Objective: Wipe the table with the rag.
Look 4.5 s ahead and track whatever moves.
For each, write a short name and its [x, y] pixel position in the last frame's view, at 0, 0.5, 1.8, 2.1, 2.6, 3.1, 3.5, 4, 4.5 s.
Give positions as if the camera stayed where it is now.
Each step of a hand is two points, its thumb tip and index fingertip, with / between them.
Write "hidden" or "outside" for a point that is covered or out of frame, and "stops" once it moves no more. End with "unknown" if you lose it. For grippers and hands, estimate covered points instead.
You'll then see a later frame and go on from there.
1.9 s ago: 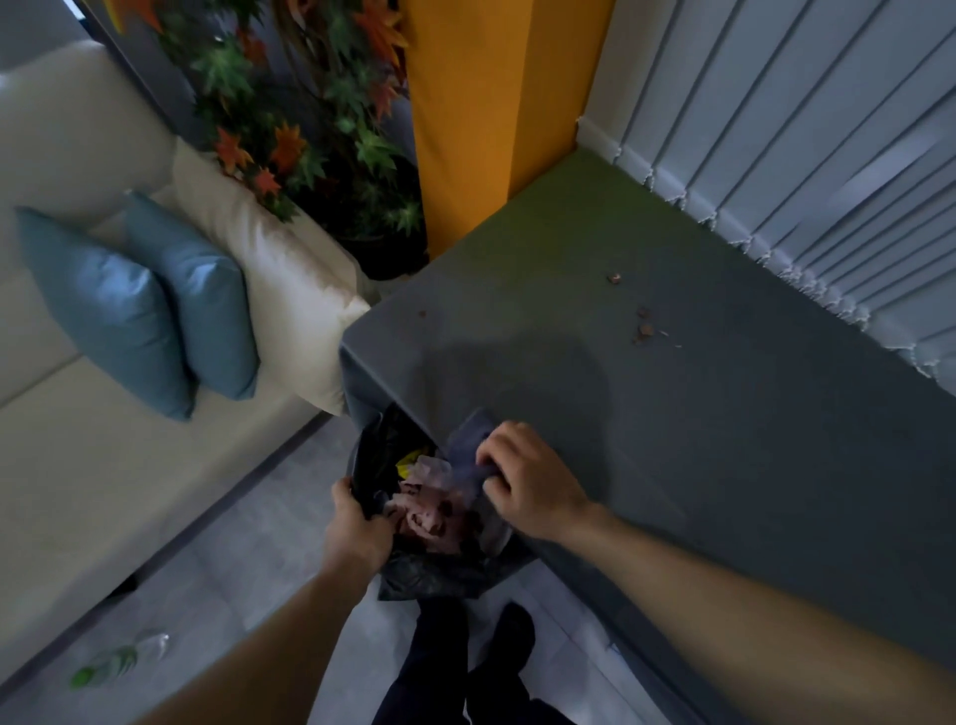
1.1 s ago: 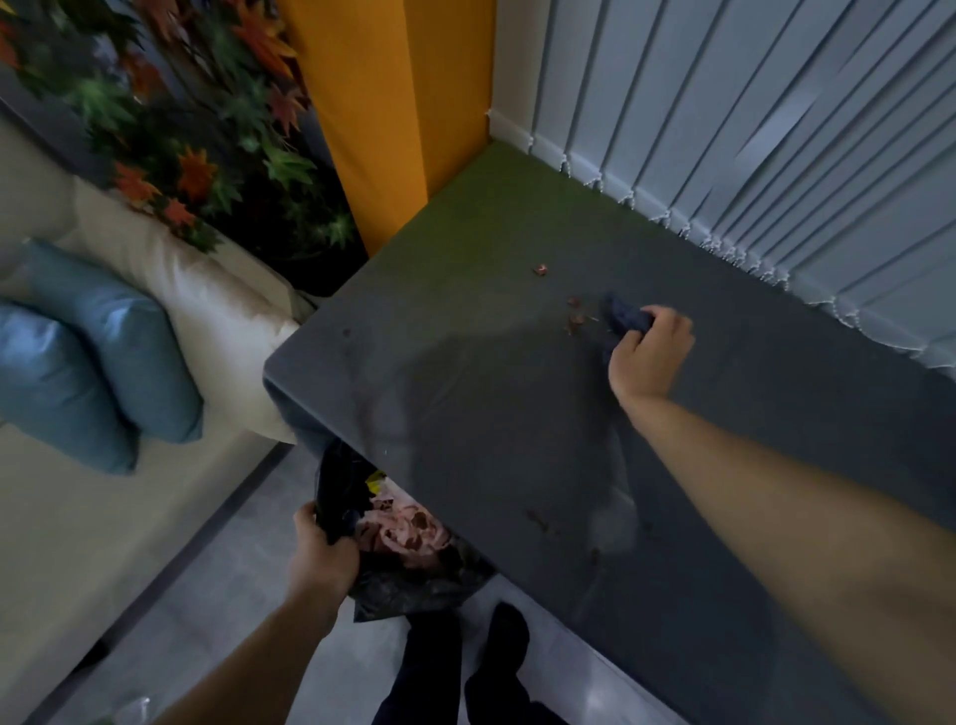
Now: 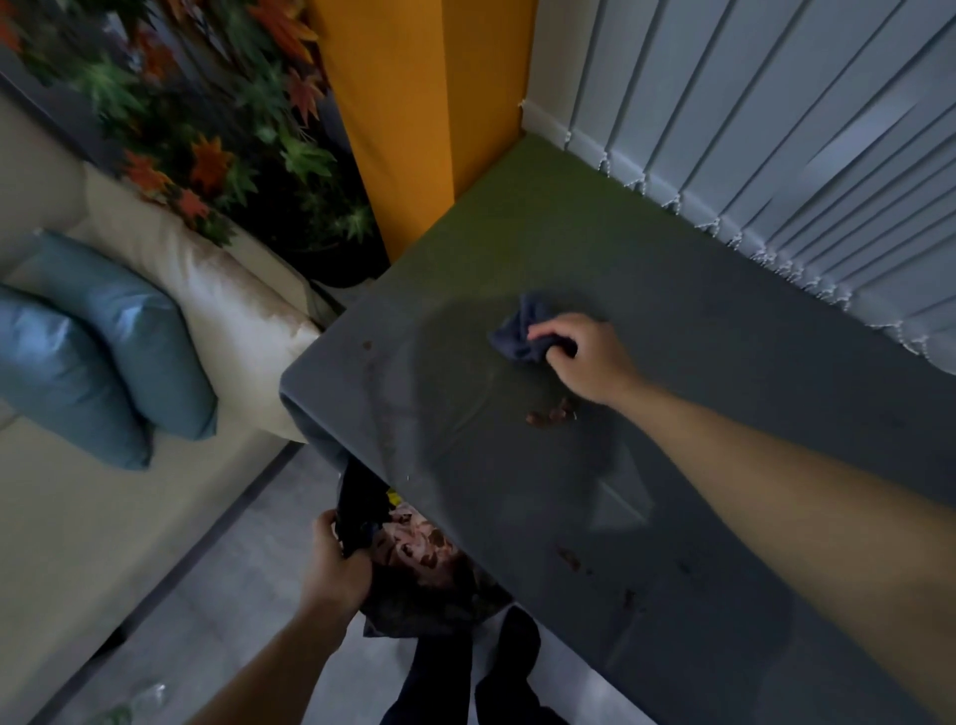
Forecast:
dark blue rag: [527, 332] [501, 406] [532, 455] [427, 611] [414, 597] [436, 434] [428, 598] [513, 438] [421, 605]
trash bin with black liner: [418, 553] [420, 560] [428, 582] [410, 582] [400, 586] [418, 579] [403, 585] [418, 580] [398, 588]
left hand: [358, 554]/[347, 515] [370, 560]/[351, 525] [361, 605]/[334, 568] [356, 609]/[331, 568] [342, 616]/[316, 575] [346, 603]/[321, 570] [340, 611]/[321, 571] [344, 613]/[319, 573] [348, 611]/[319, 574]
right hand: [555, 350]/[532, 334] [535, 424]/[508, 407] [535, 485]/[520, 458] [444, 624]/[428, 602] [441, 596]/[423, 562] [441, 472]/[426, 429] [439, 599]/[425, 583] [515, 468]/[514, 429] [448, 619]/[422, 592]

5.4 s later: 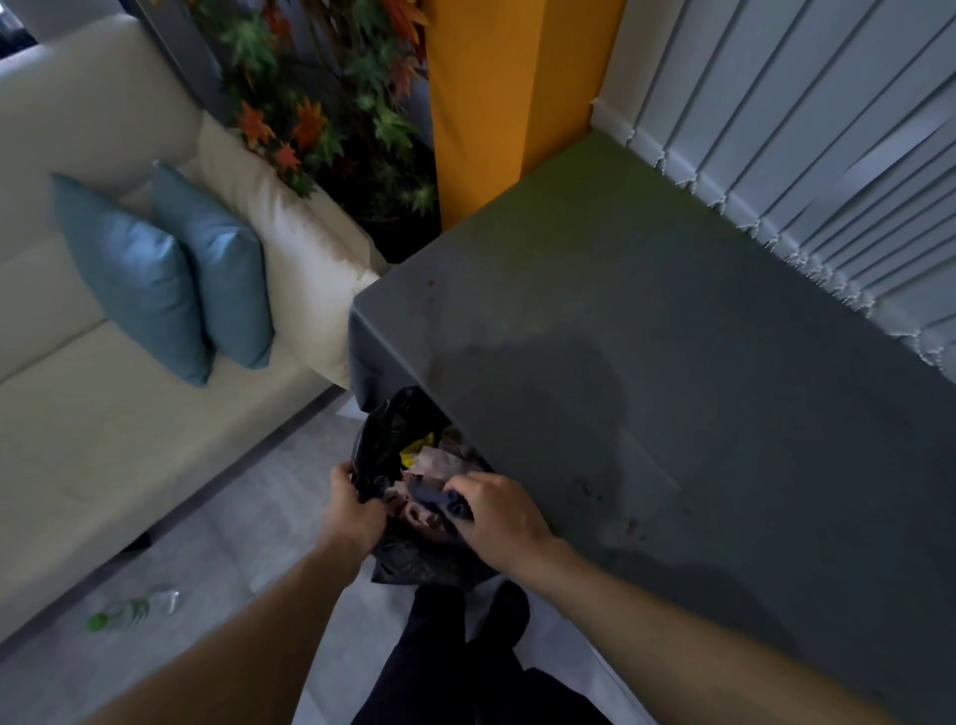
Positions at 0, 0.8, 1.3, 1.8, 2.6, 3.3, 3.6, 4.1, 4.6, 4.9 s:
dark blue rag: [442, 501] [540, 361] [591, 353] [523, 408] [536, 334] [461, 460] [504, 400] [453, 514] [538, 378] [477, 431]
trash bin with black liner: [426, 492] [445, 491] [476, 519] [480, 530] [427, 477] [437, 489] [447, 492] [434, 491] [451, 495] [448, 497]
left hand: [379, 500]/[361, 467] [382, 498]/[361, 465] [408, 510]/[398, 474] [420, 507]/[404, 479] [365, 488]/[346, 460] [385, 487]/[363, 465] [387, 491]/[367, 469] [391, 497]/[371, 468] stops
right hand: [453, 508]/[446, 488] [548, 380]/[551, 348] [606, 382]/[601, 352] [551, 424]/[535, 387] [528, 356]/[521, 340] [475, 449]/[453, 438] [497, 431]/[487, 408] [461, 508]/[439, 502] [523, 413]/[524, 377] [494, 455]/[478, 433]

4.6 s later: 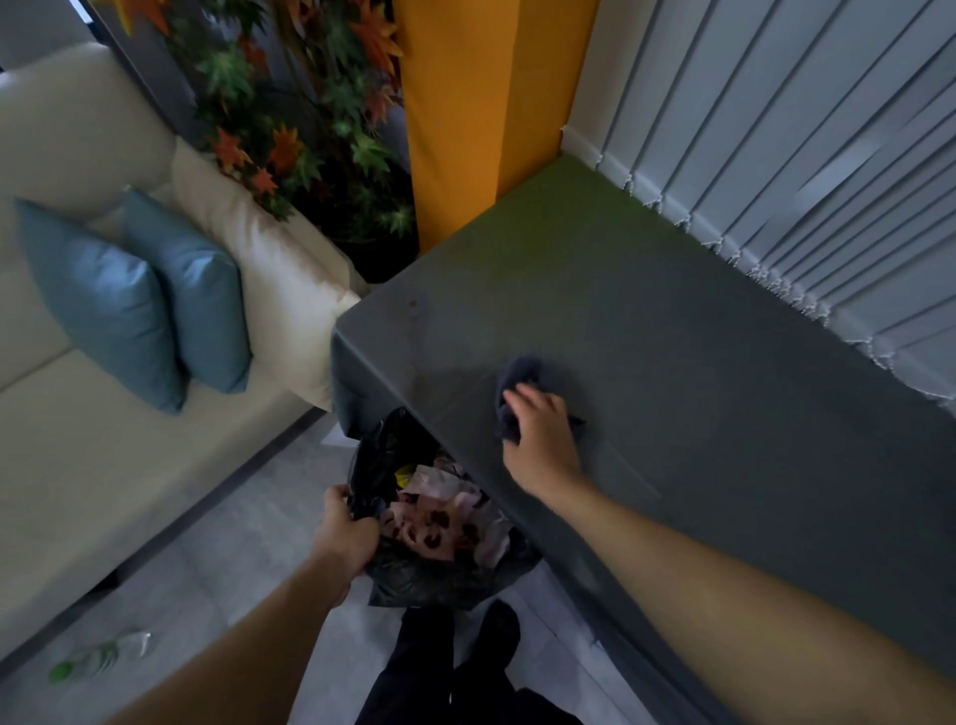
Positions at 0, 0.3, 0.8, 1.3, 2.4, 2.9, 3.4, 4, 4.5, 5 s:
dark blue rag: [521, 393] [463, 449] [536, 390] [623, 335] [505, 312] [742, 380] [655, 397] [554, 405] [482, 458] [592, 383]
trash bin with black liner: [439, 514] [436, 516] [446, 516] [430, 483] [422, 476] [454, 508] [474, 535] [456, 531] [455, 532] [447, 534]
left hand: [378, 520]/[360, 492] [379, 522]/[362, 493] [388, 514]/[371, 485] [375, 476]/[356, 453] [364, 477]/[361, 446] [399, 504]/[390, 472] [416, 535]/[402, 499] [392, 537]/[371, 504] [391, 534]/[370, 501] [381, 544]/[359, 510]
right hand: [508, 429]/[508, 393] [481, 471]/[464, 450] [552, 407]/[549, 382] [627, 349]/[629, 331] [514, 336]/[499, 322] [734, 387]/[737, 373] [621, 414]/[626, 389] [534, 441]/[528, 410] [497, 489]/[480, 472] [576, 409]/[590, 381]

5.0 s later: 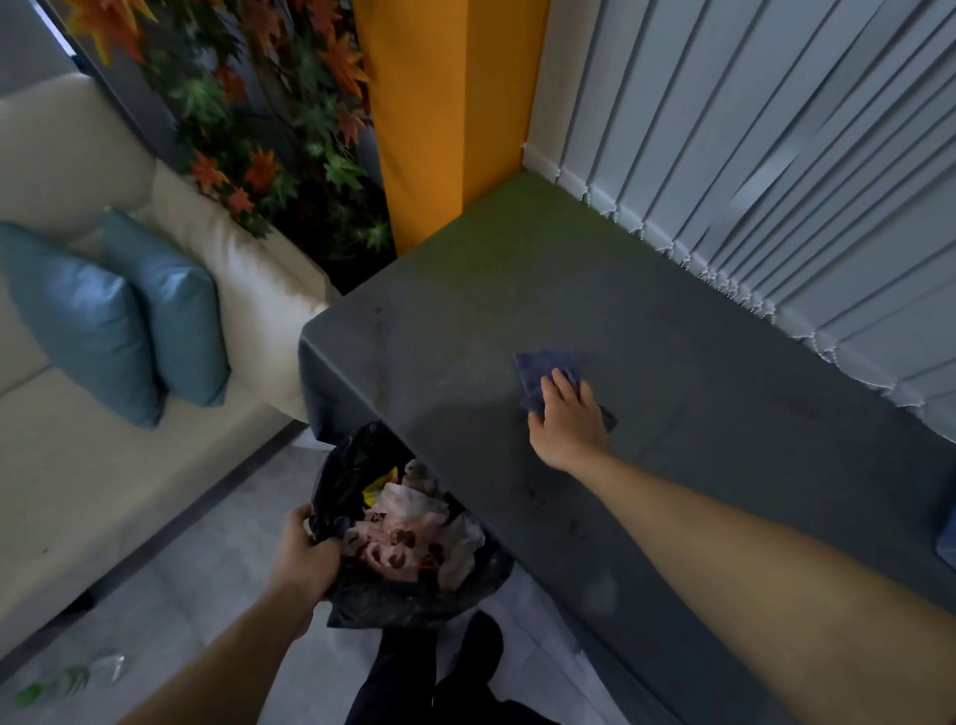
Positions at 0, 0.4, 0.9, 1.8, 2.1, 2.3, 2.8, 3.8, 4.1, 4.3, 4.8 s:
trash bin with black liner: [406, 529] [386, 529] [281, 508] [227, 509] [259, 508] [278, 508] [290, 512] [294, 524] stops
left hand: [343, 542]/[322, 509] [297, 558]/[285, 522] [123, 589]/[133, 545] [105, 576]/[64, 523] [167, 562]/[131, 522] [207, 552]/[169, 517] [240, 546]/[202, 514] [181, 482]/[168, 454] [119, 440]/[114, 412] [99, 394]/[96, 360] [308, 301]/[307, 258]
right hand: [534, 406]/[548, 379] [434, 414]/[438, 377] [314, 473]/[320, 445] [221, 506]/[251, 447] [254, 504]/[279, 451] [276, 504]/[298, 457] [289, 515]/[306, 467] [228, 463]/[263, 441] [172, 421]/[222, 397] [157, 392]/[214, 362] [368, 309]/[419, 289]

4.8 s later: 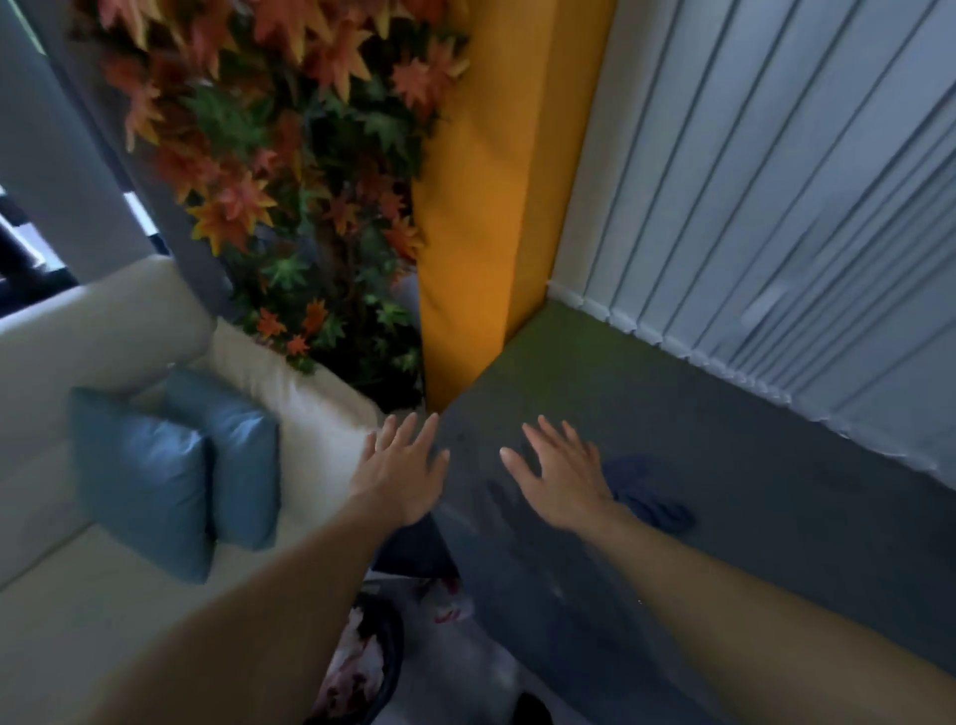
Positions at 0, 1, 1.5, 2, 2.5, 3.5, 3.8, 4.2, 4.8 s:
dark blue rag: [642, 495] [611, 441] [604, 378] [593, 346] [575, 356] [504, 390] [468, 423] [467, 435] [464, 506]
left hand: [446, 444]/[433, 406] [531, 389]/[520, 363] [526, 381]/[516, 359] [524, 383]/[515, 359] [526, 381]/[512, 357] [441, 417]/[434, 411] [425, 428]/[418, 425] [423, 426]/[416, 415] [425, 426]/[415, 411]
right hand: [506, 448]/[524, 421] [610, 431]/[605, 412] [595, 372]/[598, 357] [587, 341]/[592, 329] [562, 350]/[565, 339] [515, 401]/[505, 372] [489, 433]/[470, 404] [487, 442]/[472, 417] [472, 518]/[456, 481]

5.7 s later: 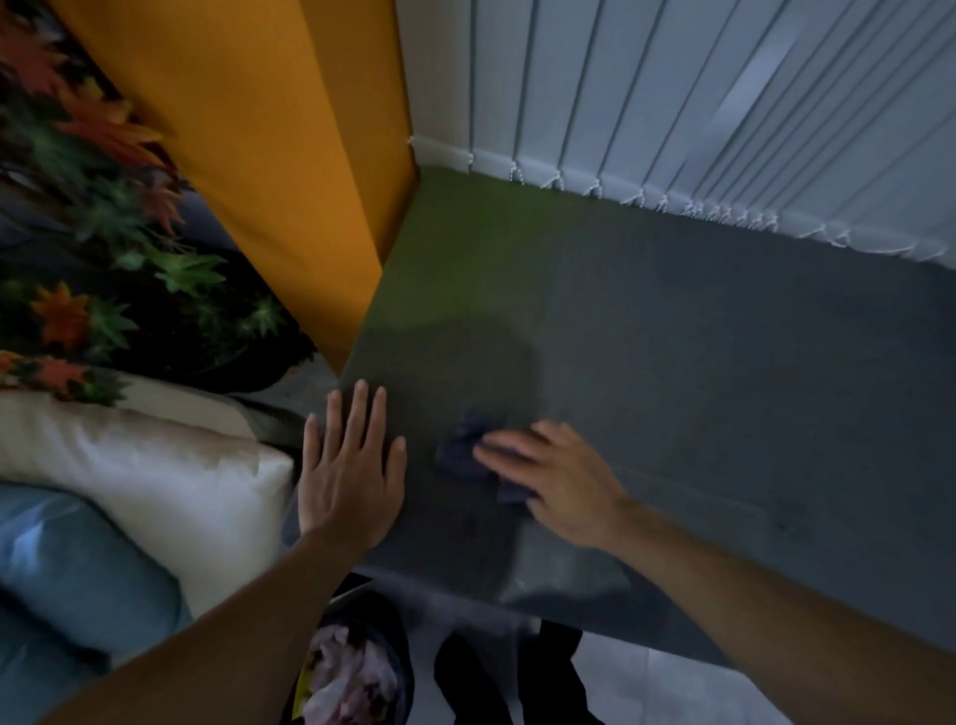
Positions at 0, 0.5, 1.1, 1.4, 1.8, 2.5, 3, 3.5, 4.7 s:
dark blue rag: [482, 456] [581, 323] [523, 255] [576, 217] [633, 235] [720, 270] [742, 256] [751, 289] [866, 285]
left hand: [397, 442]/[374, 396] [483, 344]/[454, 308] [494, 346]/[456, 310] [493, 347]/[457, 309] [492, 352]/[457, 318] [617, 293]/[602, 258] [627, 295]/[603, 258] [664, 299]/[664, 269] [757, 307]/[749, 266]
right hand: [519, 487]/[479, 449] [596, 352]/[588, 313] [536, 283]/[517, 256] [571, 241]/[563, 218] [628, 257]/[627, 232] [716, 299]/[726, 265] [722, 285]/[737, 252] [753, 323]/[740, 293] [859, 319]/[851, 280]

